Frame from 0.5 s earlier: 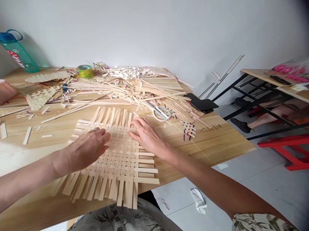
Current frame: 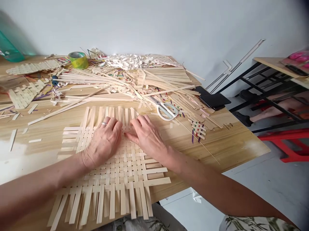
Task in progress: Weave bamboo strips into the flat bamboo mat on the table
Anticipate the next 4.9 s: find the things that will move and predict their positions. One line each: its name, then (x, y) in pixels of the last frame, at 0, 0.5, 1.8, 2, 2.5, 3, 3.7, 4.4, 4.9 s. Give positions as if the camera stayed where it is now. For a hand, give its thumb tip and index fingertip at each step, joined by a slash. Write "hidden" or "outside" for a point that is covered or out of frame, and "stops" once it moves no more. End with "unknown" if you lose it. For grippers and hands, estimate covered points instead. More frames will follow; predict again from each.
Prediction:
left hand: (118, 130)/(120, 131) (119, 128)/(121, 130) (117, 129)/(118, 130) (118, 129)/(118, 130) (118, 132)/(118, 129) (117, 132)/(118, 129) (117, 131)/(118, 129) (120, 130)/(125, 110) (124, 131)/(132, 128)
right hand: (127, 132)/(131, 129) (127, 132)/(131, 129) (128, 133)/(130, 128) (129, 133)/(131, 128) (128, 134)/(132, 129) (128, 134)/(132, 129) (128, 134)/(132, 129) (130, 134)/(135, 127) (140, 124)/(142, 129)

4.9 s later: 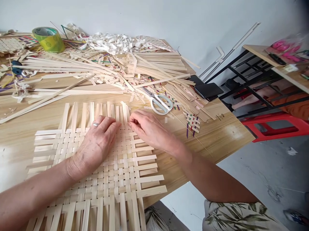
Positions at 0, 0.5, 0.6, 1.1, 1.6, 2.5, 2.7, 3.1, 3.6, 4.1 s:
left hand: (114, 132)/(122, 127) (114, 132)/(124, 123) (115, 132)/(124, 122) (110, 132)/(123, 123) (109, 132)/(119, 126) (109, 132)/(119, 125) (107, 132)/(118, 123) (101, 137)/(113, 130) (54, 142)/(64, 140) (60, 143)/(63, 141)
right hand: (132, 122)/(134, 128) (131, 124)/(135, 130) (132, 124)/(135, 130) (131, 126)/(133, 128) (121, 135)/(122, 130) (119, 135)/(122, 129) (120, 132)/(121, 128) (119, 133)/(114, 134) (122, 134)/(117, 136) (86, 146)/(88, 137)

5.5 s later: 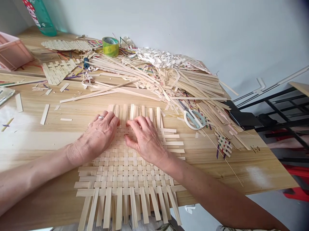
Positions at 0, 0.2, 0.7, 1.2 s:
left hand: (112, 127)/(117, 127) (112, 127)/(116, 127) (108, 128)/(113, 125) (105, 128)/(110, 126)
right hand: (127, 135)/(127, 128) (127, 134)/(127, 128) (127, 134)/(126, 128) (128, 134)/(120, 128)

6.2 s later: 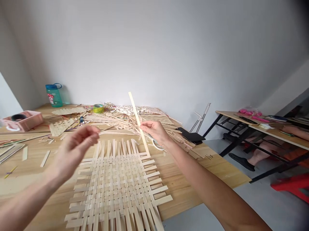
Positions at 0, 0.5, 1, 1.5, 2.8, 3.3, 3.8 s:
large woven bamboo mat: (116, 184) (116, 184) (116, 184) (116, 184) (116, 184) (116, 184) (112, 191)
flat bamboo strip: (140, 125) (112, 143) (120, 141) (117, 150) (98, 138) (79, 156) (84, 157)
right hand: (139, 127)/(138, 127) (113, 138)/(116, 139) (119, 142)/(120, 138) (137, 127)/(138, 128) (165, 118)/(166, 124) (133, 152)/(136, 147) (130, 157)/(130, 150)

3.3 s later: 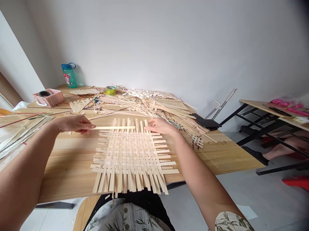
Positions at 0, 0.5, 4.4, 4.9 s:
large woven bamboo mat: (130, 152) (128, 156) (140, 159) (143, 167)
flat bamboo strip: (99, 128) (103, 129) (105, 119) (110, 124)
left hand: (97, 129)/(86, 130) (99, 133)/(90, 135) (104, 116)/(101, 125) (112, 120)/(113, 134)
right hand: (145, 130)/(148, 126) (144, 133)/(142, 128) (154, 124)/(155, 124) (153, 126)/(151, 127)

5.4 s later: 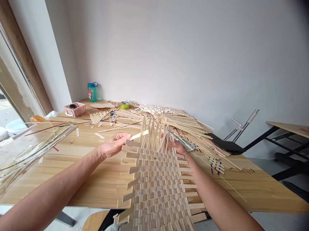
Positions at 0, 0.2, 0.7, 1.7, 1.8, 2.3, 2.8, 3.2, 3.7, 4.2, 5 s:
flat bamboo strip: (127, 139) (118, 137) (113, 133) (114, 135) (114, 134) (108, 136) (108, 142) (107, 143) (112, 142) stops
left hand: (133, 134)/(122, 142) (130, 135)/(118, 141) (124, 134)/(111, 135) (123, 136)/(113, 137) (123, 136)/(113, 138) (122, 139)/(112, 142) (128, 143)/(122, 148) (129, 144)/(123, 149) (129, 143)/(127, 149) (129, 143)/(128, 149) (128, 144)/(128, 145)

